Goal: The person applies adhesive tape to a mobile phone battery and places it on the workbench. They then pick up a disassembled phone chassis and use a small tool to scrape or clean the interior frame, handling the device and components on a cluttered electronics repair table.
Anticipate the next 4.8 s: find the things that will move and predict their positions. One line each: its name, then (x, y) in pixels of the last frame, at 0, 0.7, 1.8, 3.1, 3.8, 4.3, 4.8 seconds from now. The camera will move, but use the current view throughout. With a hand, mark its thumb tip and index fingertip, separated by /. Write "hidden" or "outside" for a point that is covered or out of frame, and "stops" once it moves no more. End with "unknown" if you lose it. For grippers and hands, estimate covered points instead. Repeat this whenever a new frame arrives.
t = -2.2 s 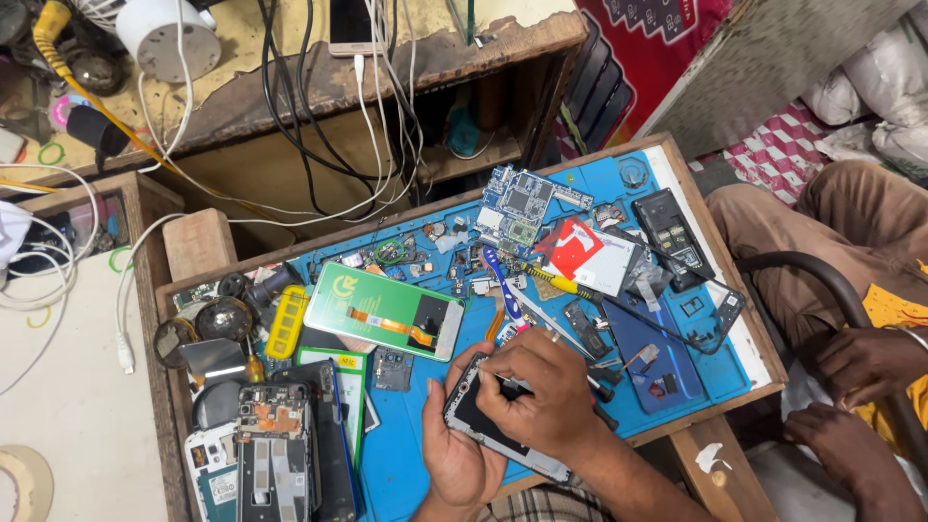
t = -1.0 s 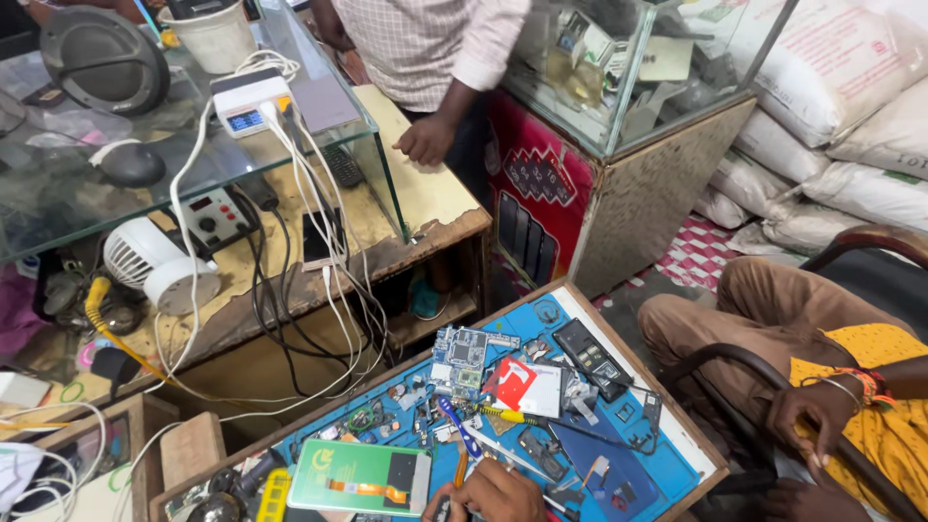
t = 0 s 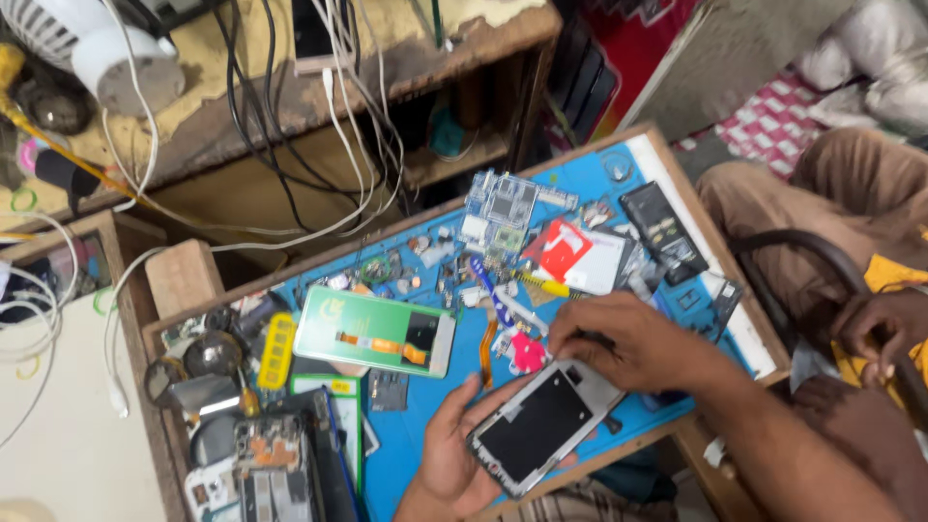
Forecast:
silver and black phone chassis: (545, 421) (519, 364) (511, 370) (514, 364) (520, 365) stops
small thin metal scraper blade: hidden hidden (611, 296) (479, 404) (485, 411) (490, 407) hidden
left hand: (474, 371)/(559, 370) (464, 377)/(520, 373) (457, 375)/(518, 333) (464, 378)/(509, 370) (473, 376)/(518, 364) (478, 378)/(520, 372) (483, 382)/(522, 357)
right hand: (560, 352)/(562, 345) (493, 436)/(477, 420) (637, 300)/(629, 289) (498, 405)/(491, 392) (501, 417)/(494, 407) (512, 410)/(504, 398) (494, 439)/(498, 426)

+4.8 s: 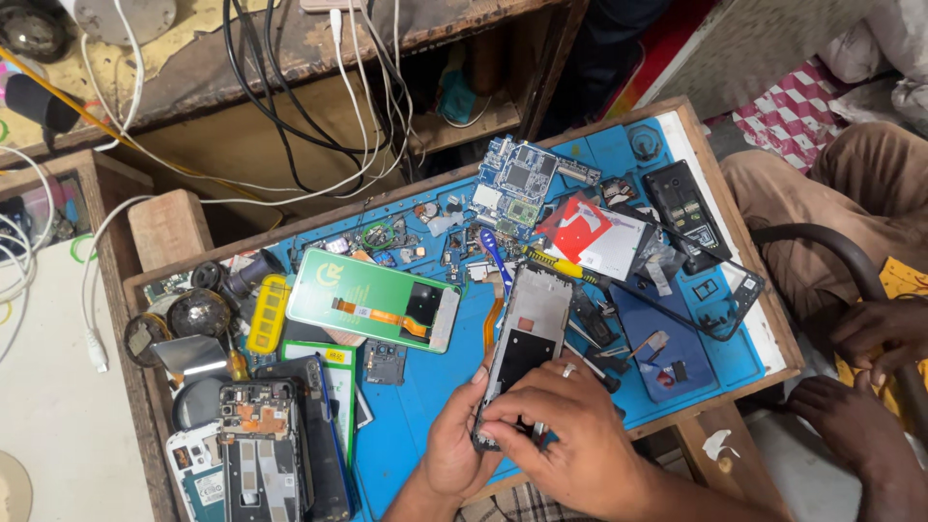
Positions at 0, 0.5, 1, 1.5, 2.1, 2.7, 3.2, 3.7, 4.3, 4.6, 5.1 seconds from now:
silver and black phone chassis: (525, 351) (496, 354) (474, 341) (475, 346) (494, 362) (425, 355) (545, 458) (519, 412) stops
small thin metal scraper blade: hidden hidden hidden (573, 364) (570, 344) hidden hidden (541, 341) (525, 349) stops
left hand: (480, 369)/(522, 345) (448, 364)/(507, 324) (425, 361)/(471, 307) (422, 360)/(475, 312) (440, 365)/(498, 327) (405, 393)/(424, 319) (448, 369)/(532, 361) (487, 370)/(530, 334) (489, 365)/(531, 334) stops
right hand: (491, 431)/(496, 417) (541, 443)/(545, 431) (579, 436)/(560, 415) (602, 391)/(583, 374) (601, 356)/(587, 330) (535, 377)/(530, 371) (581, 361)/(576, 363) (549, 340)/(545, 329) (532, 355)/(535, 344) (535, 355)/(534, 344) (535, 348)/(534, 338)

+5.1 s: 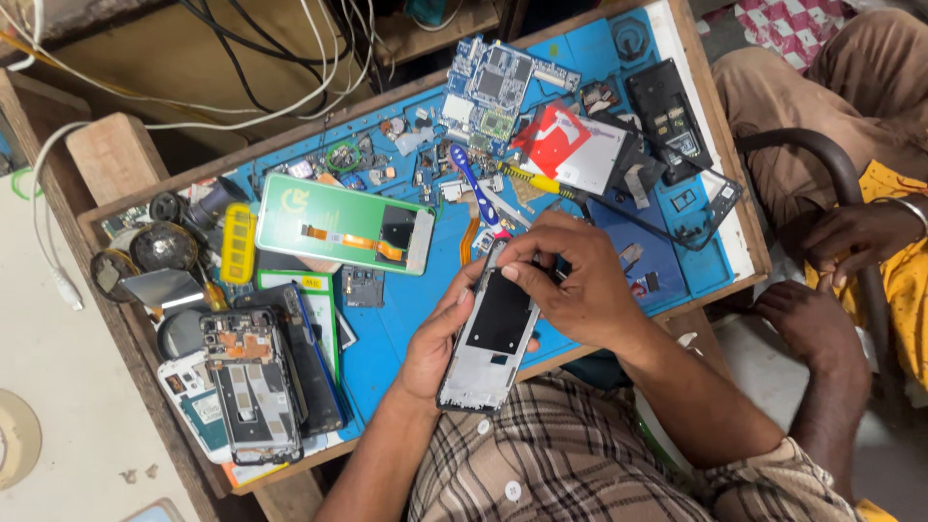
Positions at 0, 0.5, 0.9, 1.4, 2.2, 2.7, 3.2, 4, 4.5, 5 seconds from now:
silver and black phone chassis: (492, 328) (494, 325) (491, 325) (493, 328) (453, 305) (452, 305) (461, 307) (477, 314) (481, 325) (482, 329)
small thin metal scraper blade: (497, 268) (497, 273) (493, 278) hidden hidden hidden (556, 266) (545, 233) hidden hidden
left hand: (463, 289)/(504, 254) (467, 290)/(502, 260) (465, 294)/(497, 261) (476, 297)/(503, 263) (397, 274)/(456, 234) (396, 273)/(458, 236) (409, 271)/(468, 236) (429, 275)/(476, 238) (441, 282)/(478, 254) (444, 284)/(483, 255)
right hand: (508, 269)/(506, 259) (507, 272)/(505, 265) (498, 287)/(503, 273) (497, 296)/(504, 292) (571, 336)/(549, 318) (588, 302)/(568, 286) (584, 282)/(567, 263) (562, 246)/(553, 234) (496, 265)/(491, 258) (488, 252)/(486, 240)

